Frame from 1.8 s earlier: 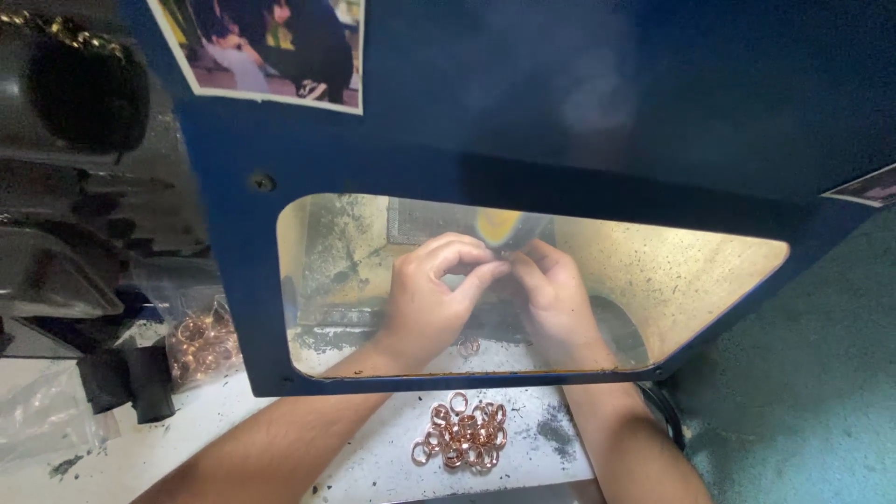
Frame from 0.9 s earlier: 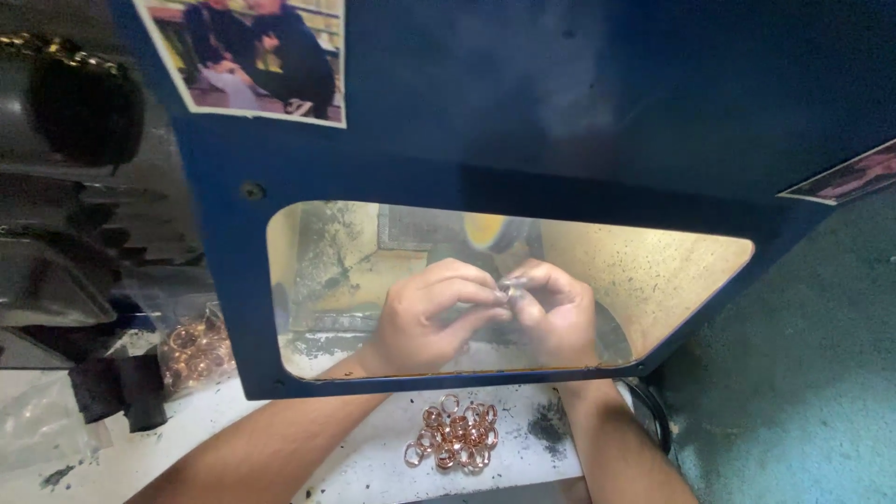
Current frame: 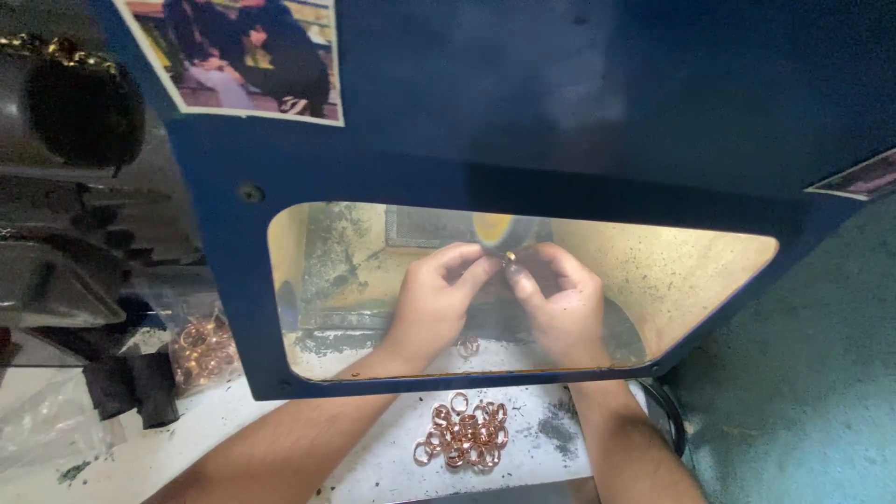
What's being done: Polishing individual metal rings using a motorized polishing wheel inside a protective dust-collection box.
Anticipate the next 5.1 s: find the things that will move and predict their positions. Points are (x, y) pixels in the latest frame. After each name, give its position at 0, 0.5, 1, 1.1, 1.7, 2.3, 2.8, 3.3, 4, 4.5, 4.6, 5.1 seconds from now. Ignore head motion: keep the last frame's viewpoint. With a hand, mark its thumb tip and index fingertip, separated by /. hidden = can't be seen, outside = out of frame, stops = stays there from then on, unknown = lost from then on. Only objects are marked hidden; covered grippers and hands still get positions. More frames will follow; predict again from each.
small copper-colored metal ring: (508, 258) (497, 259) (500, 260) (501, 259) (499, 259) (500, 260) (515, 283) (513, 285) (500, 262) (503, 265) (506, 259) (495, 254)
left hand: (496, 258)/(502, 252) (481, 263)/(484, 253) (493, 272)/(496, 267) (493, 269)/(494, 264) (491, 267)/(495, 261) (488, 271)/(497, 266) (490, 292)/(508, 300) (492, 293)/(506, 303) (486, 269)/(491, 265) (488, 272)/(497, 266) (491, 274)/(498, 266) (480, 268)/(489, 258)
right hand: (509, 264)/(516, 250) (498, 262)/(504, 252) (494, 262)/(506, 248) (493, 257)/(500, 248) (496, 257)/(496, 247) (499, 258)/(503, 251) (505, 297)/(516, 284) (504, 288)/(514, 285) (498, 255)/(502, 257) (501, 273)/(504, 265) (503, 264)/(506, 259) (494, 255)/(495, 254)

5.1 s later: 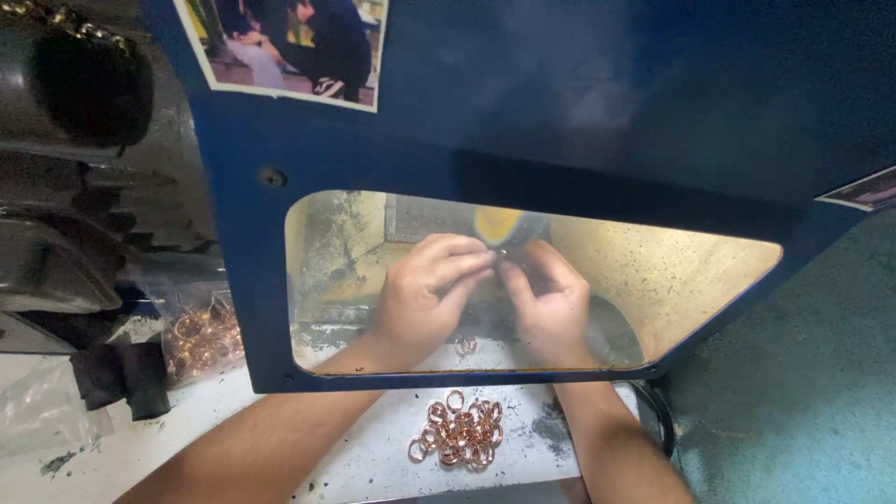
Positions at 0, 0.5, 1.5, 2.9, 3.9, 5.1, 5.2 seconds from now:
left hand: (486, 268)/(496, 258) (487, 271)/(496, 259) (469, 270)/(499, 260) (471, 271)/(503, 262) (467, 267)/(501, 260) stops

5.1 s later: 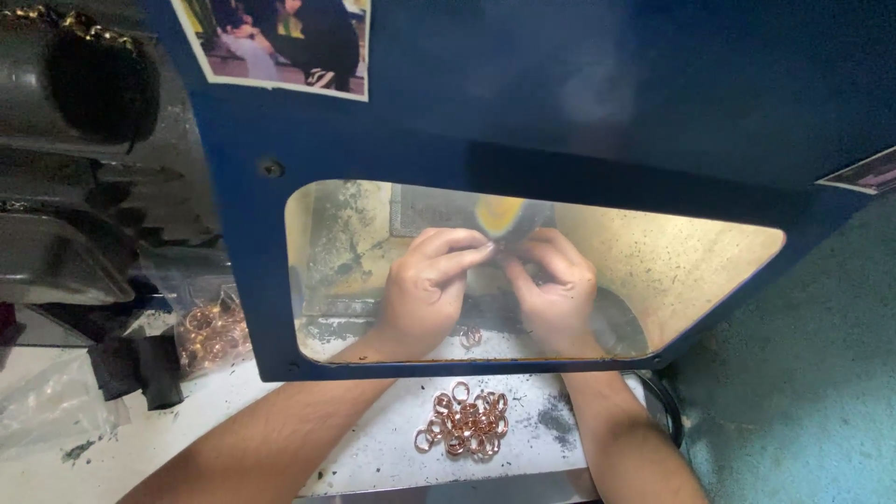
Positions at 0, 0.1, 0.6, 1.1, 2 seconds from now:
small copper-colored metal ring: (500, 248) (500, 250) (502, 248) (502, 250) (500, 279)
left hand: (463, 254)/(499, 250) (463, 254)/(499, 251) (463, 255)/(500, 254) (461, 258)/(499, 254) (500, 286)/(500, 273)
right hand: (497, 247)/(500, 250) (500, 250)/(502, 253) (496, 252)/(500, 252) (497, 251)/(504, 253) (503, 289)/(503, 279)

